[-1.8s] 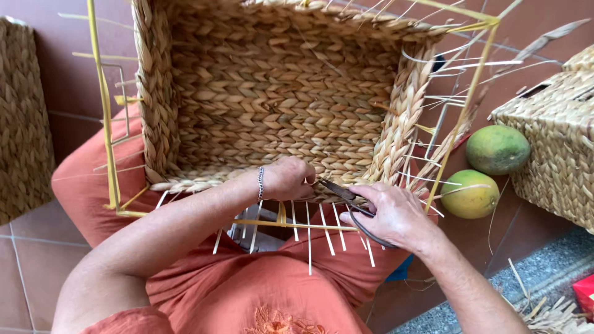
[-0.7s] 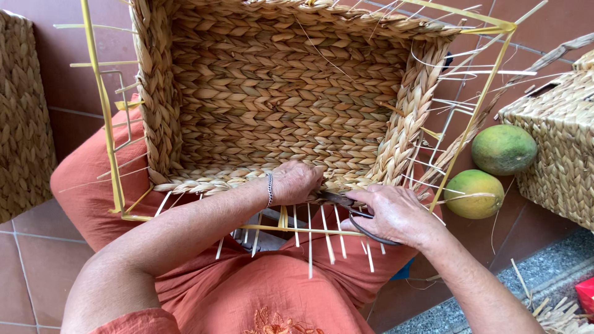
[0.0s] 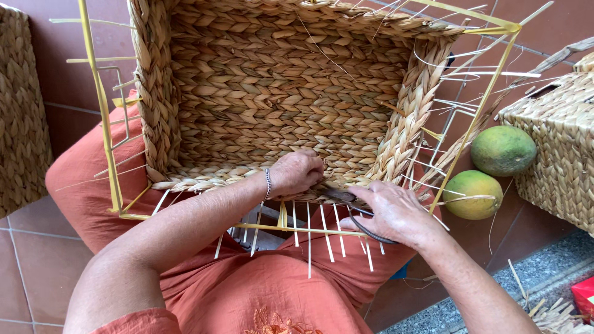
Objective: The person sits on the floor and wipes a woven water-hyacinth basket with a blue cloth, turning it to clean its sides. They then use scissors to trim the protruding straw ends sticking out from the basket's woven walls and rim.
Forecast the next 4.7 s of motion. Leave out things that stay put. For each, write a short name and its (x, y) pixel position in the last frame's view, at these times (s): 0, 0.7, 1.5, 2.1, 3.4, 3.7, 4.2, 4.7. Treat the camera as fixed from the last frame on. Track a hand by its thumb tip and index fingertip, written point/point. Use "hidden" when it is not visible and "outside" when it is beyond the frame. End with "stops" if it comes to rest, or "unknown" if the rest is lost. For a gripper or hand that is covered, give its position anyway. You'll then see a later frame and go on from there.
dark metal scissors: (349, 203) (337, 206) (334, 201) (351, 197) (350, 202) (348, 202) (390, 183) (434, 195)
unfinished woven basket with yellow frame: (283, 100) (281, 101) (283, 103) (279, 102) (280, 109) (277, 106) (275, 103) (271, 104)
left hand: (322, 178)/(321, 174) (321, 179)/(319, 174) (305, 146)/(306, 144) (306, 176)/(303, 174) (330, 177)/(329, 173) (334, 180)/(334, 176) (360, 123)/(369, 125) (414, 154)/(408, 150)
right hand: (346, 227)/(350, 187) (330, 219)/(341, 201) (327, 214)/(333, 189) (339, 202)/(365, 195) (336, 215)/(359, 200) (338, 207)/(358, 203) (408, 170)/(376, 172) (467, 194)/(413, 185)

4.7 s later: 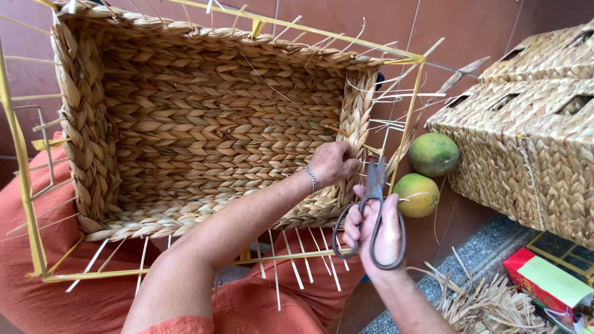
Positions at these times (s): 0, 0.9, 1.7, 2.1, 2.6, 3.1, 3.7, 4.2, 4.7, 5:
dark metal scissors: (373, 199) (356, 196) (352, 192) (348, 190) (341, 180) (337, 177) (347, 174) stops
left hand: (356, 163)/(350, 160) (353, 161)/(345, 162) (354, 159)/(347, 161) (345, 151)/(341, 155) (340, 142)/(340, 137) (339, 144)/(335, 142) (340, 140)/(335, 126) (347, 130)/(342, 131) stops
right hand: (398, 196)/(356, 192) (377, 182)/(342, 194) (370, 176)/(352, 194) (356, 180)/(337, 190) (349, 160)/(333, 179) (344, 163)/(332, 178) (350, 167)/(337, 177) (356, 156)/(343, 172) stops

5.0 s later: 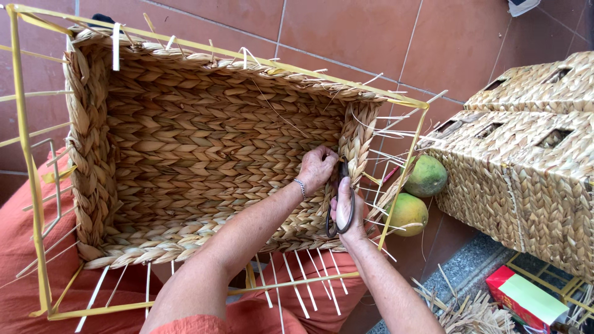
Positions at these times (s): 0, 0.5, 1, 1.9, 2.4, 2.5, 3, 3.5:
dark metal scissors: (341, 192) (340, 192) (346, 188) (349, 157) stops
left hand: (340, 150)/(337, 152) (337, 149)/(336, 150) (342, 131)/(340, 126) (348, 125)/(347, 124) stops
right hand: (347, 178)/(336, 195) (347, 178)/(334, 191) (349, 181)/(336, 181) (359, 141)/(341, 157) (350, 140)/(339, 159) (352, 138)/(341, 158) stops

